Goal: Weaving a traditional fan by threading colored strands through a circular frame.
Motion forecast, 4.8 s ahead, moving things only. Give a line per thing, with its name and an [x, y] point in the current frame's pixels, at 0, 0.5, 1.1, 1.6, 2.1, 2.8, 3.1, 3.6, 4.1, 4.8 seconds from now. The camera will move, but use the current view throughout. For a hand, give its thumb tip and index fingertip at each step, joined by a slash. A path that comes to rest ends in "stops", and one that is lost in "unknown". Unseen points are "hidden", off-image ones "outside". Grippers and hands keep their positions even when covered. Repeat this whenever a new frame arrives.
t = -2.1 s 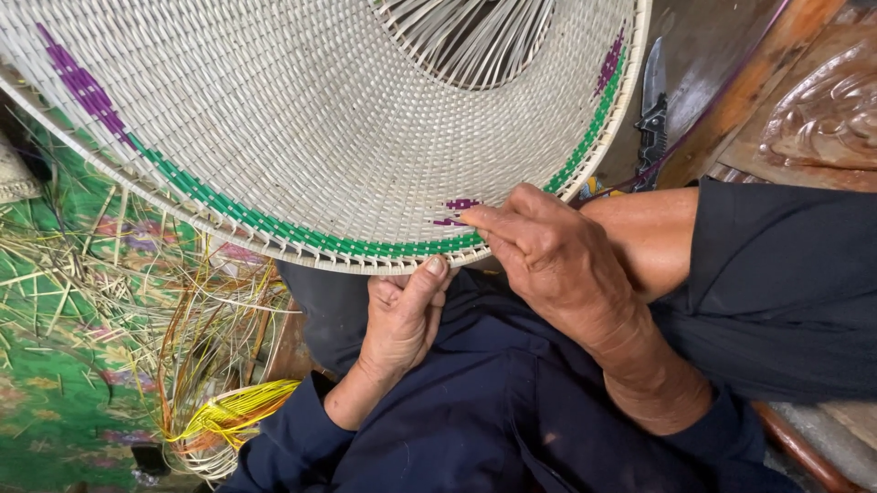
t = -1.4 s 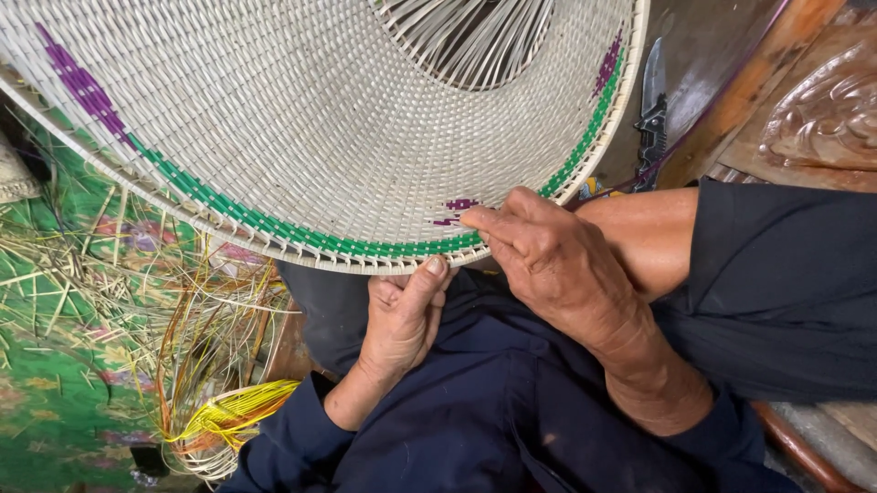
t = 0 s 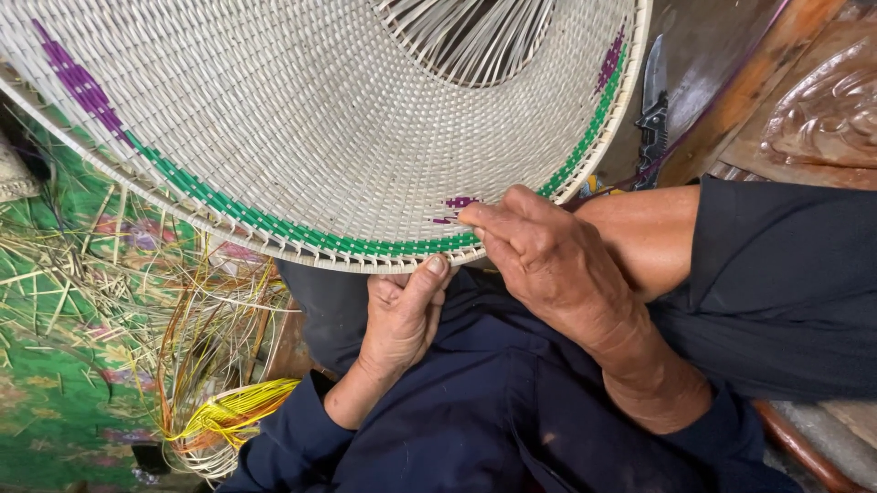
left hand: [436, 265]/[434, 294] [437, 266]/[435, 289] [439, 265]/[424, 308] [438, 263]/[428, 298] [437, 266]/[425, 305] [439, 264]/[418, 309] [437, 266]/[404, 314] [439, 264]/[427, 302] [439, 262]/[431, 287] [439, 262]/[424, 305]
right hand: [486, 235]/[466, 214] [485, 224]/[469, 209] [491, 225]/[471, 209] [488, 224]/[473, 211] [491, 220]/[475, 208] [473, 223]/[475, 205] [488, 217]/[491, 194] [485, 221]/[470, 212] stops

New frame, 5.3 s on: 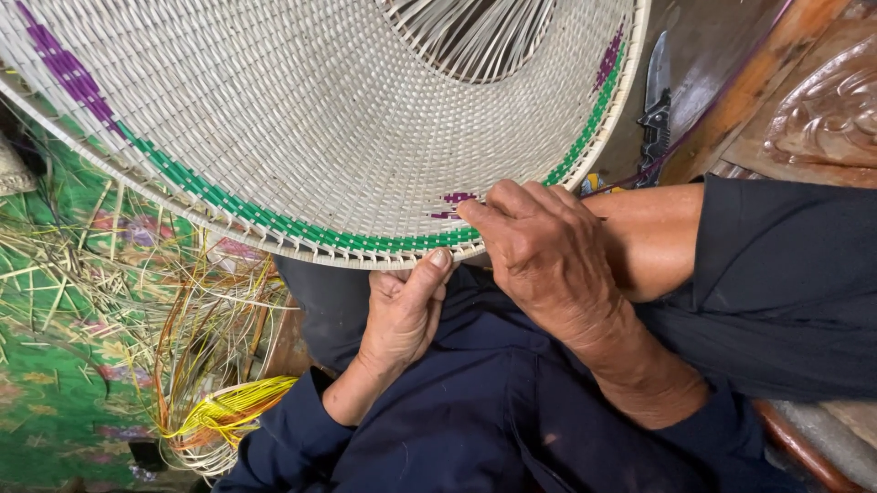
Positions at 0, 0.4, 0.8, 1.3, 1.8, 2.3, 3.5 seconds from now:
right hand: [482, 220]/[465, 202] [479, 225]/[463, 203] [467, 224]/[464, 217] [469, 225]/[459, 220] [475, 223]/[477, 209] stops

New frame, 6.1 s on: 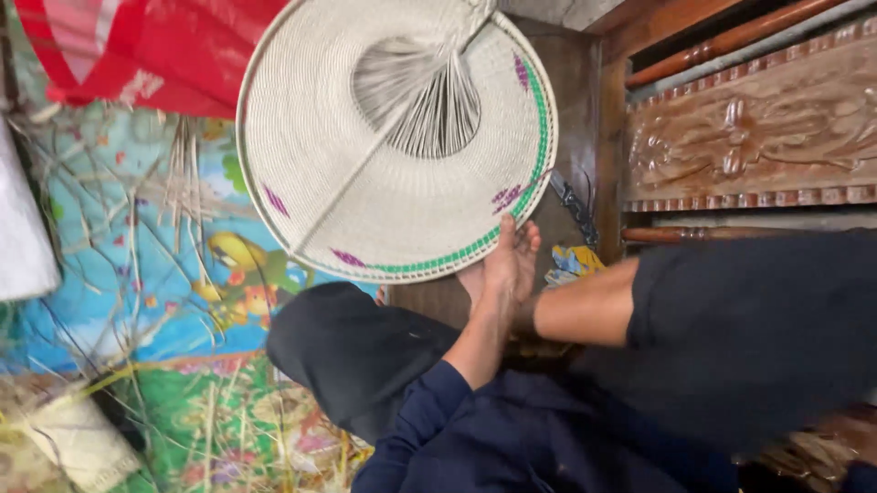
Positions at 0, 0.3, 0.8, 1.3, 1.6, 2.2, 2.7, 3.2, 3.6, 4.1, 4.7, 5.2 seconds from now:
round woven fan: [397, 134] [387, 141] [413, 139] [425, 149] [442, 144] stops
black-handled folding knife: [574, 205] [574, 205] [574, 205] [574, 205] [574, 205] [563, 217] [563, 232] [551, 231] [546, 226] stops
long purple strand: [587, 163] [587, 163] [587, 163] [587, 163] [587, 163] [587, 163] [587, 187] [577, 188] [578, 186] [579, 190] [586, 184] [593, 185]
left hand: [502, 212]/[520, 219] [496, 229]/[503, 226] [502, 218]/[509, 221] [517, 238]/[536, 242] [550, 251]/[554, 258] [514, 178]/[514, 175] [538, 189]/[538, 189] [542, 198]/[547, 195] [543, 198]/[548, 193] [544, 198]/[548, 194] [544, 194]/[541, 198] [548, 173]/[534, 178]
right hand: [867, 196]/[860, 195] [850, 248]/[851, 238] [852, 198]/[850, 199] [711, 219]/[710, 217] [591, 214]/[592, 202] [569, 228]/[578, 230] [586, 240]/[579, 228] [571, 242]/[567, 222] [573, 243]/[562, 217] [569, 241]/[557, 212] [569, 239]/[560, 219] [564, 242]/[559, 228]

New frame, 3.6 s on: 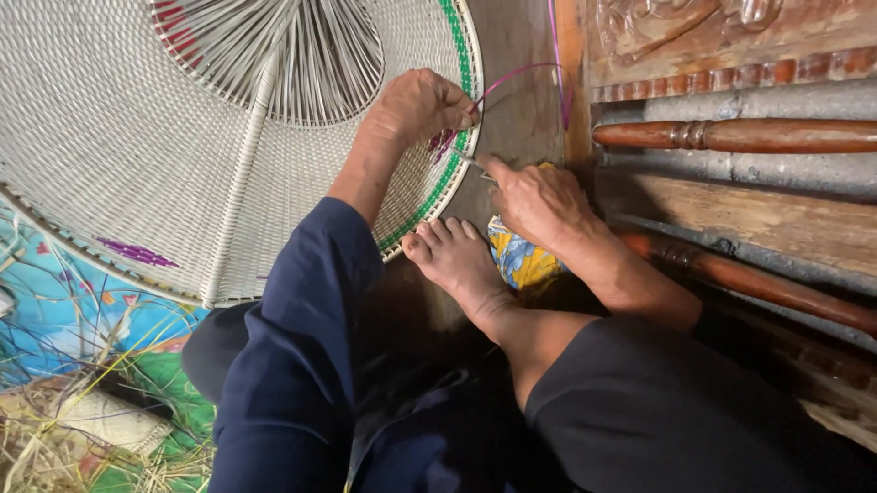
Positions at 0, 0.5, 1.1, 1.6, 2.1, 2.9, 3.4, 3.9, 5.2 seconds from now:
black-handled folding knife: [477, 164] [472, 163] [471, 166] [472, 171] [518, 163] [474, 182] [431, 200] stops
long purple strand: [534, 66] [532, 71] [539, 60] [555, 66] [534, 96] [412, 256] [316, 279] [291, 313] [211, 357]
small thin awl: hidden hidden hidden hidden [525, 163] [492, 149] [472, 140] [424, 218] hidden
left hand: [465, 123]/[472, 113] [465, 125]/[472, 116] [463, 120]/[461, 126] [460, 86]/[444, 97] [371, 191]/[376, 184] [304, 396]/[300, 398] unknown
right hand: [507, 194]/[488, 156] [502, 192]/[480, 151] [503, 187]/[490, 156] [500, 189]/[493, 166] [410, 254]/[423, 242] [443, 177]/[438, 187] [479, 140]/[488, 159] [428, 221]/[430, 224] [429, 155]/[452, 156]

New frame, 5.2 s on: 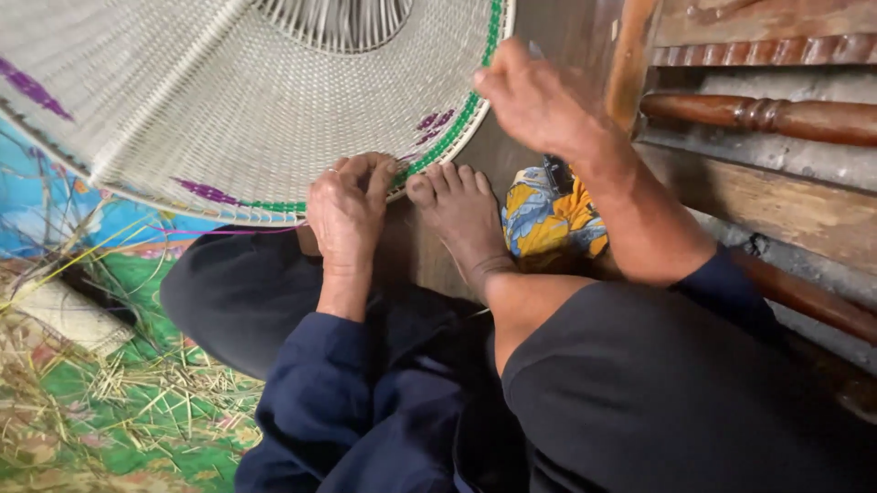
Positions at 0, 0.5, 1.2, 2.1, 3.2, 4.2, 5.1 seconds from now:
round woven fan: [247, 85] [242, 100] [247, 107] [250, 111] stops
long purple strand: [240, 231] [178, 248] [300, 229] [313, 226] [318, 223] [320, 220] [316, 227]
left hand: [387, 168]/[381, 165] [366, 171]/[366, 163] [395, 160]/[385, 163] [399, 157]/[391, 170] [404, 157]/[396, 167] [407, 153]/[399, 159] [405, 162]/[394, 165]
right hand: [483, 74]/[505, 82] [446, 130]/[438, 129] [444, 138]/[436, 137] [442, 137]/[435, 138] [442, 139]/[435, 139] [448, 137]/[438, 141] [453, 140]/[441, 135]

